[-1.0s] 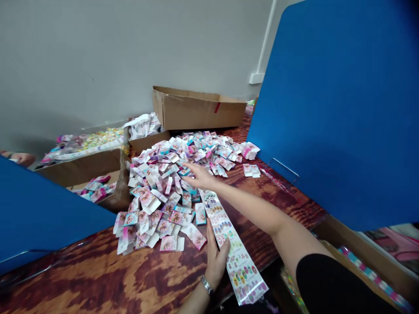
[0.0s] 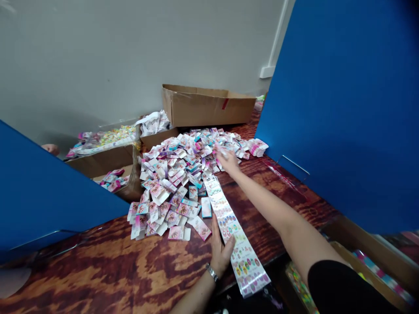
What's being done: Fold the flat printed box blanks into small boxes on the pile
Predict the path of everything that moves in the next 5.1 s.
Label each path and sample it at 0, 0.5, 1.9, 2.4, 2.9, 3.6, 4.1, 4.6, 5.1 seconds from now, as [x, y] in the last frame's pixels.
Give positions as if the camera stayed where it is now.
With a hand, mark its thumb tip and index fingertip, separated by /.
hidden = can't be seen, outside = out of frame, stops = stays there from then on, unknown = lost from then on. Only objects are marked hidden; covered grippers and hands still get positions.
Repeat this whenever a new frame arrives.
stack of long sticker sheets: [233, 233] [227, 219] hidden [228, 223] [230, 225] [227, 217] [229, 222] [230, 224] [231, 226]
handful of colorful bead packets: hidden hidden [341, 280] [333, 236] [260, 196] stops
handful of colorful bead packets: hidden hidden hidden hidden hidden hidden [340, 304] [334, 247] [275, 180]
right hand: [217, 157]/[219, 150] [273, 208]/[270, 187] [352, 298]/[345, 280] [331, 240]/[330, 228] unknown

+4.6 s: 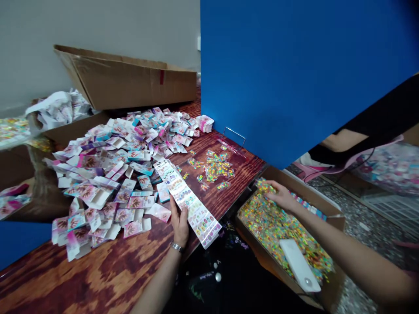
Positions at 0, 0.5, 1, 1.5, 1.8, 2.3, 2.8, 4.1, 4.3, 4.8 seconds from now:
stack of long sticker sheets: [187, 200] [187, 202] [187, 202] [186, 204] [186, 205] [164, 214] stops
small pink printed box: [160, 212] [160, 212] [160, 212] [160, 212] [160, 212] [160, 212] [160, 212] [162, 214] [165, 216] [152, 219]
handful of colorful bead packets: [263, 188] [221, 150] [219, 158] stops
single sticker sheet: hidden hidden hidden hidden [189, 201] [168, 231] [166, 227] [201, 195] [202, 196] [203, 187]
left hand: [185, 206]/[170, 195] [185, 206]/[170, 196] [185, 206]/[170, 196] [186, 213]/[172, 201] [181, 222]/[174, 209] [169, 213]/[172, 206] [172, 235]/[166, 211] [156, 227]/[158, 212] [157, 222]/[167, 210] [158, 224]/[154, 212]
right hand: [264, 193]/[262, 185] [223, 150]/[221, 142] [208, 173]/[204, 165] [188, 195]/[176, 177] [185, 203]/[176, 193] [181, 236]/[176, 239] [173, 228]/[164, 228] [202, 194]/[202, 193] [203, 195]/[203, 195] [201, 189]/[201, 186]

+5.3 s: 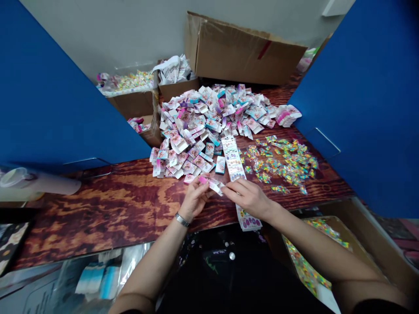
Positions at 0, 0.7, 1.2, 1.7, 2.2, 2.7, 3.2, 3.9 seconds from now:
small pink printed box: [209, 183] [220, 192] [223, 192] [225, 194] [226, 197] [221, 197] [219, 195] [157, 201]
left hand: [210, 183]/[209, 176] [223, 201]/[222, 186] [224, 201]/[221, 188] [222, 202]/[224, 186] [222, 205]/[226, 194] [221, 203]/[220, 185] [220, 201]/[216, 182] [167, 202]/[157, 186]
right hand: [229, 192]/[221, 191] [231, 203]/[221, 201] [235, 201]/[228, 193] [233, 202]/[224, 197] [228, 198]/[227, 186] [225, 196]/[221, 193] [225, 205]/[219, 191] [241, 180]/[235, 163]

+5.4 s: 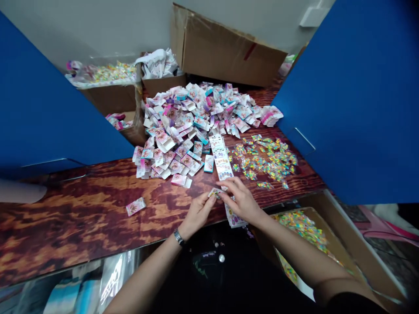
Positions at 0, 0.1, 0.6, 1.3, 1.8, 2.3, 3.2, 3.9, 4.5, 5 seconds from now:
small pink printed box: [180, 180] [180, 180] [180, 180] [183, 192] [198, 194] [200, 192] [203, 189] [201, 191] stops
single sticker sheet: [217, 193] [216, 193] [235, 168] [239, 170] [206, 191] [206, 187] hidden hidden hidden hidden
left hand: [217, 197]/[222, 197] [217, 196]/[222, 197] [196, 193]/[199, 185] [188, 196]/[187, 186] [205, 203]/[200, 187] [203, 198]/[200, 186] [202, 197]/[201, 181] [201, 198]/[201, 184] [199, 198]/[198, 181] [199, 196]/[195, 180]
right hand: [222, 194]/[216, 188] [224, 194]/[219, 190] [237, 169]/[238, 169] [242, 170]/[241, 169] [213, 194]/[207, 195] [211, 196]/[203, 196] [212, 200]/[203, 198] [207, 195]/[202, 191] [202, 194]/[202, 187] [206, 197]/[197, 187]

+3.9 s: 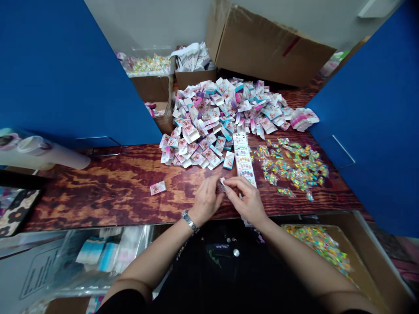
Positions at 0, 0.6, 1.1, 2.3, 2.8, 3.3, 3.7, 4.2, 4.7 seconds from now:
small pink printed box: [222, 183] [221, 184] [221, 184] [176, 181] [155, 170] stops
single sticker sheet: hidden hidden hidden [247, 180] [244, 177] [238, 186] [232, 184] [235, 187] [285, 181]
left hand: [220, 190]/[223, 176] [219, 190]/[221, 173] [218, 188]/[219, 171] [185, 186]/[179, 169] [236, 189]/[246, 199] [236, 189]/[239, 189] [232, 195]/[234, 181] [232, 187]/[235, 184] [236, 192]/[237, 183]
right hand: [229, 188]/[224, 183] [223, 186]/[223, 180] [227, 189]/[220, 179] [239, 183]/[235, 164] [246, 183]/[241, 181] [246, 176]/[242, 171] [235, 194]/[227, 189] [238, 192]/[233, 187] [285, 185]/[283, 185]

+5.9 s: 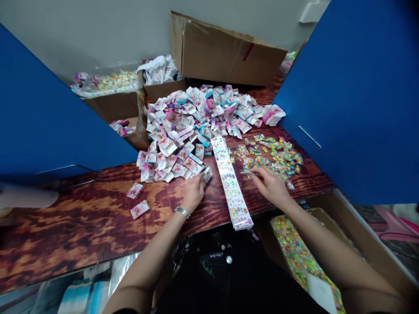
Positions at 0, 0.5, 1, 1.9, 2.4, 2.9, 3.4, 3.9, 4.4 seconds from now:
small blue-sided printed box: [207, 175] [206, 190] [208, 192] [209, 192] [210, 193] [213, 193] [213, 196] stops
single sticker sheet: [247, 173] [218, 183] [215, 186] hidden hidden hidden hidden hidden hidden
left hand: [205, 180]/[207, 174] [202, 189]/[203, 186] [208, 194]/[208, 186] [210, 198]/[208, 185] [205, 197]/[207, 186] [206, 198]/[210, 186] [215, 203]/[214, 189] [210, 201]/[210, 193] [207, 202]/[213, 192]
right hand: [252, 176]/[248, 172] [227, 185]/[220, 187] [223, 192]/[213, 191] [221, 199]/[211, 198] [216, 191]/[215, 188] [215, 191]/[214, 181] [214, 195]/[212, 187] stops

